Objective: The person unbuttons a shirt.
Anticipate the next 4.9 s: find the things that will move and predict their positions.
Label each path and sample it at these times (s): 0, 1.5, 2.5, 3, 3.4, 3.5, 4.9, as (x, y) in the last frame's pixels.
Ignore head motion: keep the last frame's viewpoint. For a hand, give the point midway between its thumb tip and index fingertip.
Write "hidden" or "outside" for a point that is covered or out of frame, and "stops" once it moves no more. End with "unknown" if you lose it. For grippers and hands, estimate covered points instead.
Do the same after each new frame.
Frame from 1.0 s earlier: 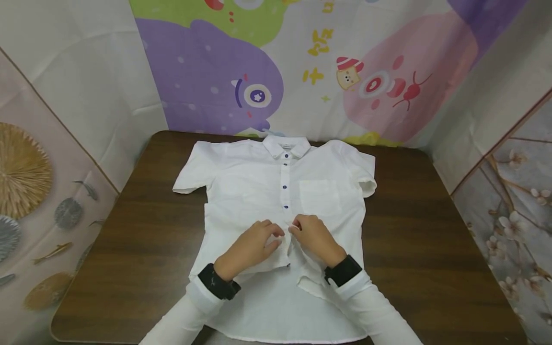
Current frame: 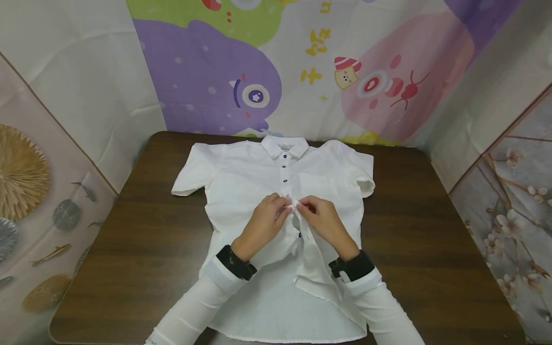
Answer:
left hand: (288, 207) (289, 209) (287, 212) (284, 216) (280, 224) (279, 227) (270, 241)
right hand: (293, 204) (291, 207) (293, 210) (296, 214) (303, 223) (305, 227) (286, 229)

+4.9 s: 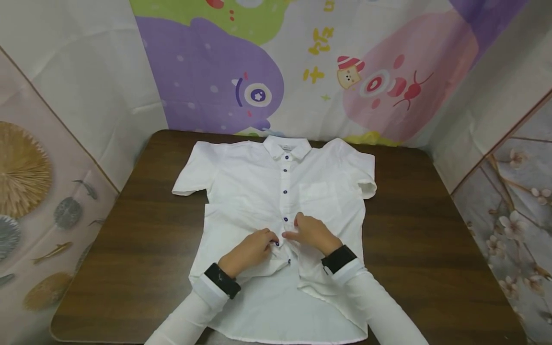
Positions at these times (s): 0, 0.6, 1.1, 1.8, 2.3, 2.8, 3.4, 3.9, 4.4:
left hand: (271, 241) (270, 242) (273, 233) (284, 195) (290, 180) (292, 175) (290, 178) stops
right hand: (287, 229) (283, 222) (288, 215) (290, 194) (293, 180) (298, 175) (296, 177) stops

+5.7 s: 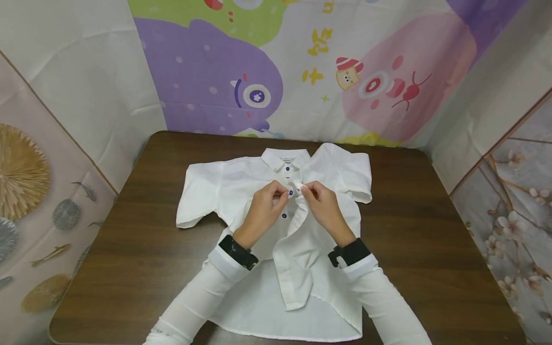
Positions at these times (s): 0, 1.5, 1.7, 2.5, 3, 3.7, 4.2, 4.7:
left hand: (284, 192) (279, 234) (279, 234) (280, 236) (281, 235) (284, 202) (289, 189) (287, 191)
right hand: (298, 188) (297, 224) (283, 213) (289, 209) (291, 206) (296, 192) (293, 188) (291, 189)

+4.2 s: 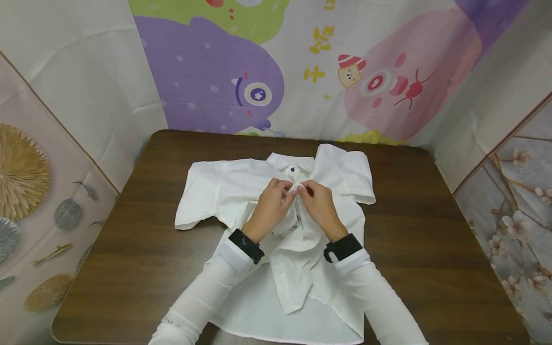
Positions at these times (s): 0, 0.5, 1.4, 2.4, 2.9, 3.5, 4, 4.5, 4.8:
left hand: (291, 188) (288, 190) (289, 192) (272, 202) (269, 210) (274, 212) (281, 225) (283, 234) (282, 236)
right hand: (295, 187) (292, 188) (295, 191) (304, 225) (297, 262) (296, 247) (295, 226) (295, 210) (289, 209)

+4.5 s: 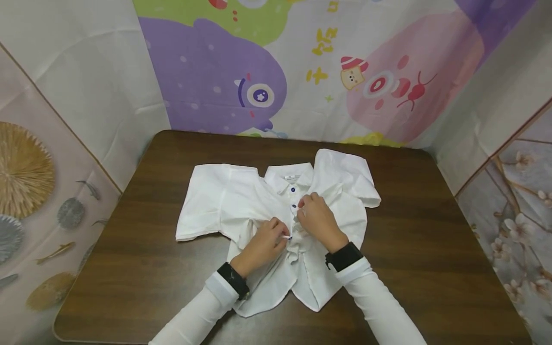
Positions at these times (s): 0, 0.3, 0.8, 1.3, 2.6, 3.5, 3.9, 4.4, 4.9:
left hand: (284, 235) (283, 237) (283, 239) (284, 210) (288, 190) (288, 193) (284, 197) (283, 206) (283, 213)
right hand: (296, 211) (291, 210) (295, 207) (295, 191) (294, 188) (297, 191) (301, 203) (297, 207) (295, 195)

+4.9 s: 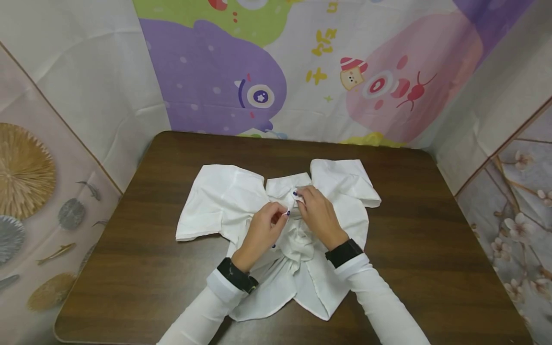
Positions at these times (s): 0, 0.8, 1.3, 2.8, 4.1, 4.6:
left hand: (283, 213) (285, 189) (291, 187) (290, 191) (268, 216) (271, 202)
right hand: (295, 195) (297, 188) (298, 186) (297, 190) (301, 222) (298, 198)

